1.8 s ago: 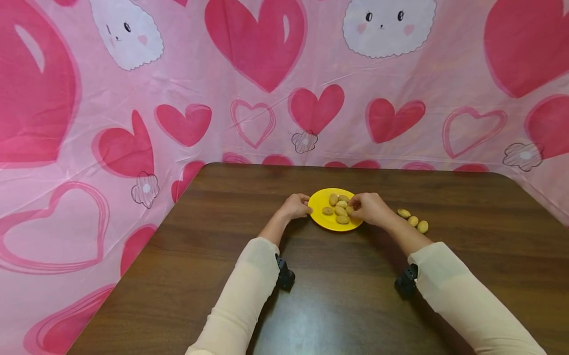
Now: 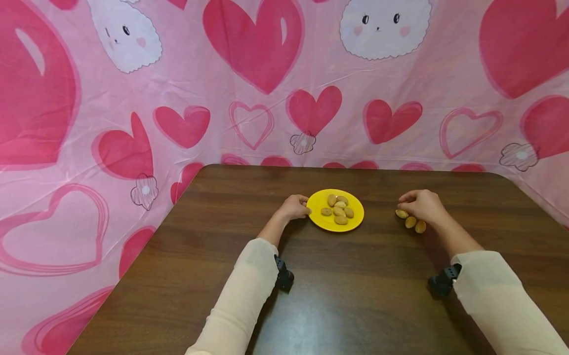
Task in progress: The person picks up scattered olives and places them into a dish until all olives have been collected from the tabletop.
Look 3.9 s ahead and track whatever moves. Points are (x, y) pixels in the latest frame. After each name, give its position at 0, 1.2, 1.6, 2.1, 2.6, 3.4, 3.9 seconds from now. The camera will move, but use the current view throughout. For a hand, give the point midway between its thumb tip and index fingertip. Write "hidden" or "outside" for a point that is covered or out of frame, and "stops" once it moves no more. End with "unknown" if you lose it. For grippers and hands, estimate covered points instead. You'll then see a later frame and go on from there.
tan oval olive: (402, 213) (400, 213) (399, 214) (399, 211) (393, 209) (383, 207) (374, 206)
right hand: (401, 205) (406, 215) (405, 216) (403, 213) (398, 210) (388, 209) (378, 207)

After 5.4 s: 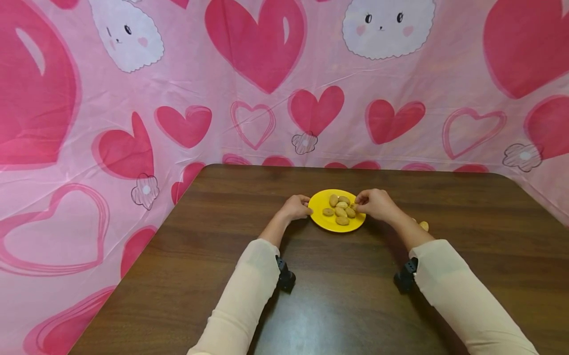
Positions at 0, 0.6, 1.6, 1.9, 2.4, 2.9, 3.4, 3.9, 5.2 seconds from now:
right hand: (358, 208) (354, 208) (355, 209) (356, 207) (366, 205) (380, 207) (393, 209) (402, 214) (428, 226)

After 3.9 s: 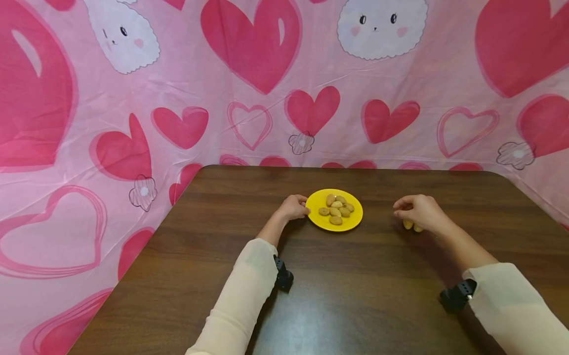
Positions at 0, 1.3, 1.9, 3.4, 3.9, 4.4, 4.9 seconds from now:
tan oval olive: (418, 228) (419, 227) (419, 228) (416, 219) (407, 215) (398, 213) (384, 213)
right hand: (398, 213) (423, 224) (423, 228) (421, 220) (412, 216) (402, 214) (389, 214)

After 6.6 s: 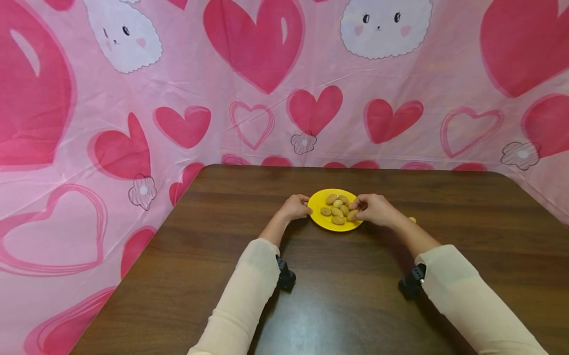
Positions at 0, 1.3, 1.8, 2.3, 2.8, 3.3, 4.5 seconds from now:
right hand: (355, 215) (352, 215) (358, 214) (372, 210) (390, 208) (405, 214) (413, 224)

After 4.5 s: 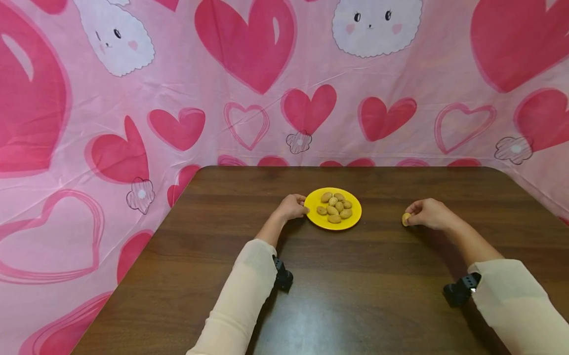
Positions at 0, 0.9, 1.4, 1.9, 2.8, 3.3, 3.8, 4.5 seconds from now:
tan oval olive: (406, 219) (398, 211) (390, 208) (374, 204) (347, 202) (332, 198) (324, 198) hidden
right hand: (409, 221) (400, 214) (392, 210) (376, 206) (349, 203) (334, 199) (325, 199) unknown

